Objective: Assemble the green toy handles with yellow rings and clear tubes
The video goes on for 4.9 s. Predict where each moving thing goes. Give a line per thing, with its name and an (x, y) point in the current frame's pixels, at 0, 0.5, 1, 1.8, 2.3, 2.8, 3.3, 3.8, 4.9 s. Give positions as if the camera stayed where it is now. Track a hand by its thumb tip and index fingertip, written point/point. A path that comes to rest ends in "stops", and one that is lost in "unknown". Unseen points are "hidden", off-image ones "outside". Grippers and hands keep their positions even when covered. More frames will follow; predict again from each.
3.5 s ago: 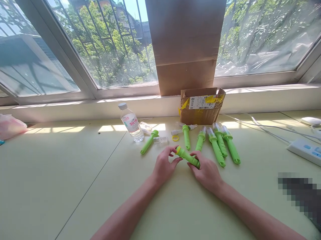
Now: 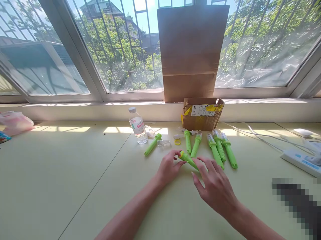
left hand: (185, 162)/(181, 158) (186, 162)/(181, 157) (187, 162)/(182, 158) (187, 165)/(181, 160) (188, 166)/(183, 161) (190, 167)/(183, 160) (189, 165)/(183, 161) stops
right hand: (197, 176)/(191, 163) (198, 169)/(194, 162) (198, 169)/(193, 163) (196, 170)/(194, 165) (196, 169)/(194, 169) (198, 168)/(194, 167) (197, 171)/(193, 166) (196, 170)/(193, 166) (197, 171)/(196, 165)

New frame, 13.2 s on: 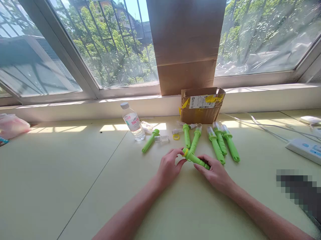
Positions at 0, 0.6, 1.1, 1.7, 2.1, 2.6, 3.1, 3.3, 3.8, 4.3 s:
right hand: (196, 164)/(195, 163) (195, 165)/(195, 166) (195, 164)/(194, 164) (196, 165)/(194, 163) (196, 164)/(194, 167) (194, 168)/(193, 162) (195, 165)/(194, 168) (196, 164)/(195, 169) (194, 168)/(195, 164) (196, 164)/(197, 172)

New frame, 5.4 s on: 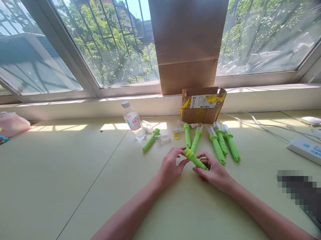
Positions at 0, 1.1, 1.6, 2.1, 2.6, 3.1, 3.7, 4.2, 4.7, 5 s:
right hand: (194, 167)/(195, 162) (196, 164)/(194, 168) (196, 162)/(194, 168) (194, 167)/(192, 165) (195, 164)/(193, 163) (196, 163)/(193, 166) (196, 163)/(194, 164) (194, 167)/(194, 165) (196, 163)/(194, 170) (197, 162)/(195, 168)

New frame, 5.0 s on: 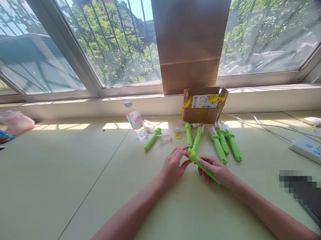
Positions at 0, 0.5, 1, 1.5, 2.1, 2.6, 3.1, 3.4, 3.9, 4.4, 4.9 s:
right hand: (198, 160)/(196, 167) (197, 163)/(196, 167) (197, 164)/(198, 165) (197, 163)/(199, 162) (197, 161)/(194, 164) (197, 163)/(196, 166) (195, 168)/(197, 164) (196, 164)/(196, 169) (198, 159)/(199, 171) (196, 164)/(199, 166) (198, 160)/(195, 165)

